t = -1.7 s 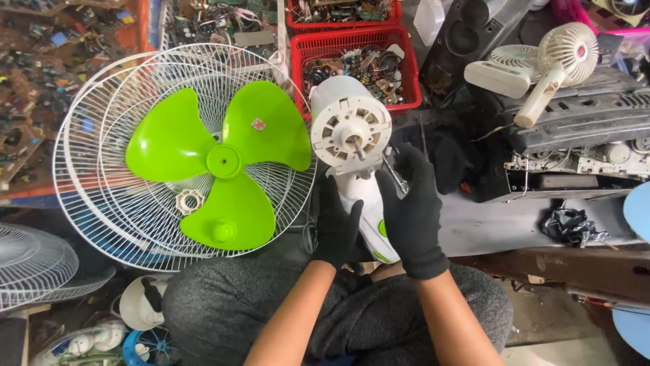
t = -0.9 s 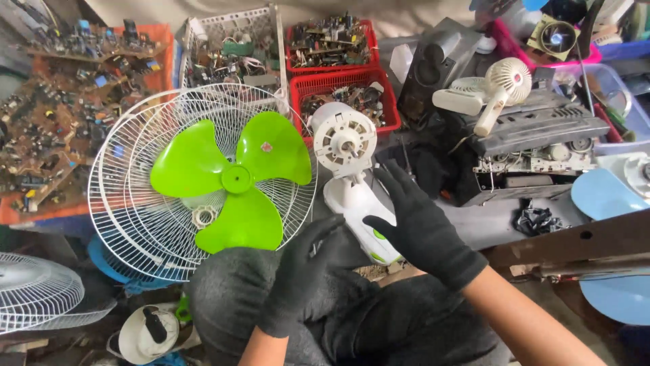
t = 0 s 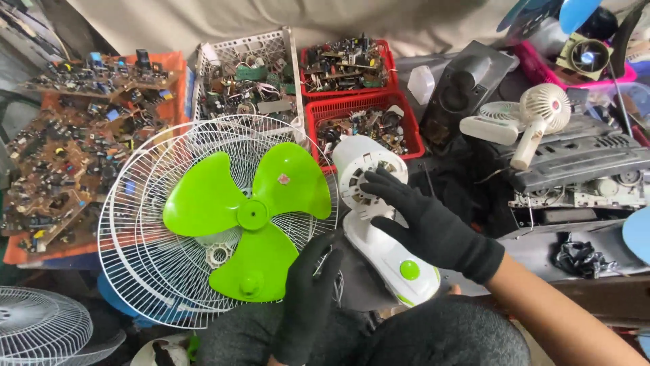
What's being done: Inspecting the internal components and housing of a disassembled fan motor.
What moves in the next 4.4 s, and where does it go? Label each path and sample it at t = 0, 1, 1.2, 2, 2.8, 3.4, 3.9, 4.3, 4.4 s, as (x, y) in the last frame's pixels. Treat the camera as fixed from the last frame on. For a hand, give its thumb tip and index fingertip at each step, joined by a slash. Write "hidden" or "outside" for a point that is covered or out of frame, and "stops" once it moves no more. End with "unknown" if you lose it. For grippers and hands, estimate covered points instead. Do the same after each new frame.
left hand: (339, 260)/(337, 236) (412, 239)/(416, 215) (409, 239)/(406, 210) (386, 197)/(380, 163) (391, 195)/(375, 153) (389, 195)/(374, 157) (393, 193)/(378, 159) stops
right hand: (380, 227)/(367, 186) (397, 220)/(395, 207) (403, 211)/(401, 202) (401, 198)/(397, 199) (400, 184)/(387, 196) (402, 181)/(392, 190) (410, 173)/(389, 207) (408, 171)/(388, 203) (405, 172)/(387, 200)

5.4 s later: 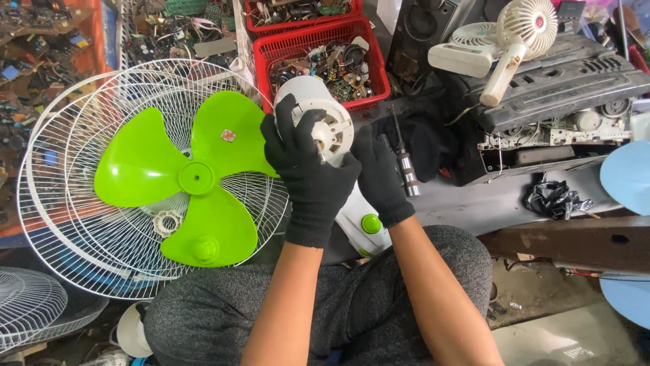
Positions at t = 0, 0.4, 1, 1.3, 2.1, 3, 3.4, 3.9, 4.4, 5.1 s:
white fan motor with base and green knob: (333, 160) (331, 161) (330, 160) (330, 161) (323, 167) stops
left hand: (343, 157)/(322, 112) (340, 158)/(318, 111) (341, 152)/(320, 106) (341, 150)/(322, 108) (299, 180)/(271, 158) (329, 163)/(311, 171) (327, 165)/(312, 166) (323, 163)/(315, 170) (320, 182)/(315, 172) (319, 180)/(308, 159)
right hand: (370, 130)/(349, 156) (351, 130)/(340, 146) (350, 134)/(343, 153) (351, 134)/(344, 153) (336, 154)/(354, 103) (325, 153)/(350, 114) (326, 153)/(351, 115) (299, 177)/(352, 108) (308, 181)/(357, 115) (307, 182)/(353, 115)

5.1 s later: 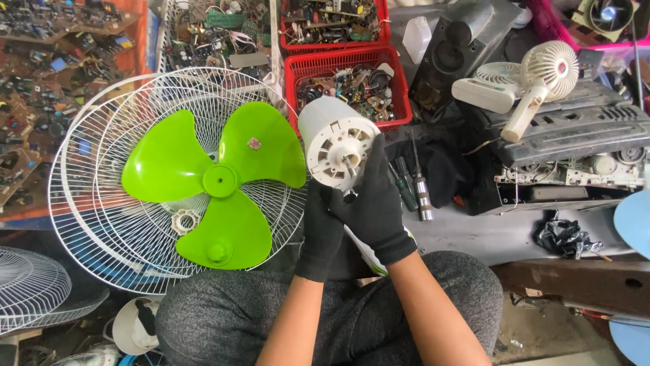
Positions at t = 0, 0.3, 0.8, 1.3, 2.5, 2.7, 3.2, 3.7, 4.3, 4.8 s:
left hand: (340, 192)/(331, 172) (337, 192)/(328, 168) (348, 195)/(337, 188) (344, 191)/(339, 191) (350, 186)/(331, 191) (338, 185)/(330, 186) (339, 185)/(332, 186) (349, 181)/(333, 185) (350, 176)/(334, 170) (353, 175)/(334, 179)
right hand: (330, 192)/(382, 135) (334, 192)/(381, 132) (333, 185)/(389, 139) (333, 190)/(391, 139) (339, 189)/(385, 142) (337, 190)/(382, 143) (342, 192)/(377, 145) (353, 192)/(378, 144) stops

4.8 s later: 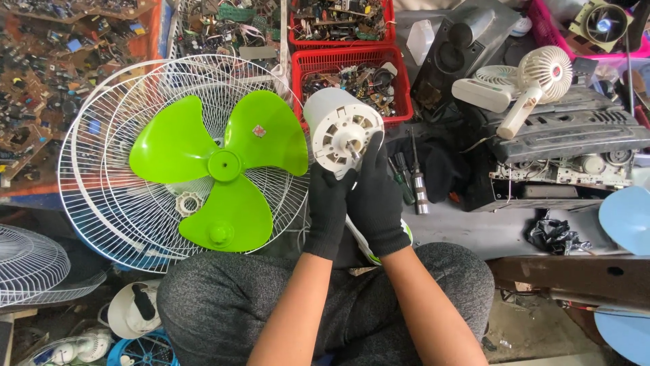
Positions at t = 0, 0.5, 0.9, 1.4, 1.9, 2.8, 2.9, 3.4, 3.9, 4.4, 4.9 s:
left hand: (356, 164)/(337, 167) (331, 169)/(334, 176) (335, 170)/(334, 178) (333, 168)/(330, 175) (336, 171)/(333, 174) (329, 156)/(306, 141) (334, 154)/(312, 149) (329, 148)/(312, 153) (319, 128)/(296, 103) (348, 129)/(325, 106) (347, 130)/(328, 109)
right hand: (354, 179)/(382, 134) (337, 178)/(387, 127) (361, 159)/(374, 138) (379, 147)/(372, 154) (370, 151)/(366, 154) (365, 150)/(372, 136) (366, 152)/(374, 137) (364, 154)/(373, 139) (365, 153)/(373, 137) (360, 155)/(376, 142) (352, 145)/(372, 131)

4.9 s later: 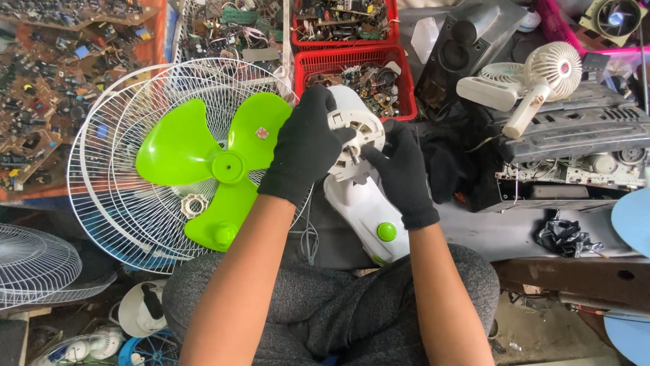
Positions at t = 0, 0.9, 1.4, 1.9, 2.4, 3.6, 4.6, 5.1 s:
left hand: (350, 131)/(331, 110) (347, 122)/(317, 108) (343, 129)/(322, 114) (347, 126)/(323, 113) (347, 131)/(329, 109) (333, 139)/(317, 111) (329, 140)/(312, 113) (333, 139)/(316, 122)
right hand: (356, 145)/(376, 131) (354, 132)/(374, 121) (352, 136)/(375, 123) (355, 133)/(376, 122) (350, 125)/(366, 105) (351, 123)/(375, 113) stops

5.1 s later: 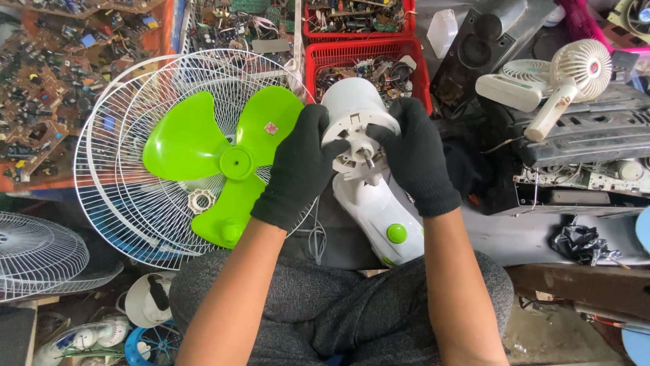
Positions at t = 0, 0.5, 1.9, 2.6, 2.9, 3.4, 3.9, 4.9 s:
left hand: (346, 142)/(328, 124) (349, 139)/(325, 122) (352, 165)/(334, 165) (364, 172)/(344, 178) (362, 171)/(343, 178) (356, 171)/(344, 178) (357, 172)/(346, 178) (375, 157)/(297, 141)
right hand: (367, 126)/(391, 117) (368, 127)/(393, 120) (380, 147)/(394, 153) (374, 159)/(390, 166) (376, 159)/(390, 168) (374, 161)/(394, 162) (369, 157)/(387, 169) (414, 135)/(407, 105)

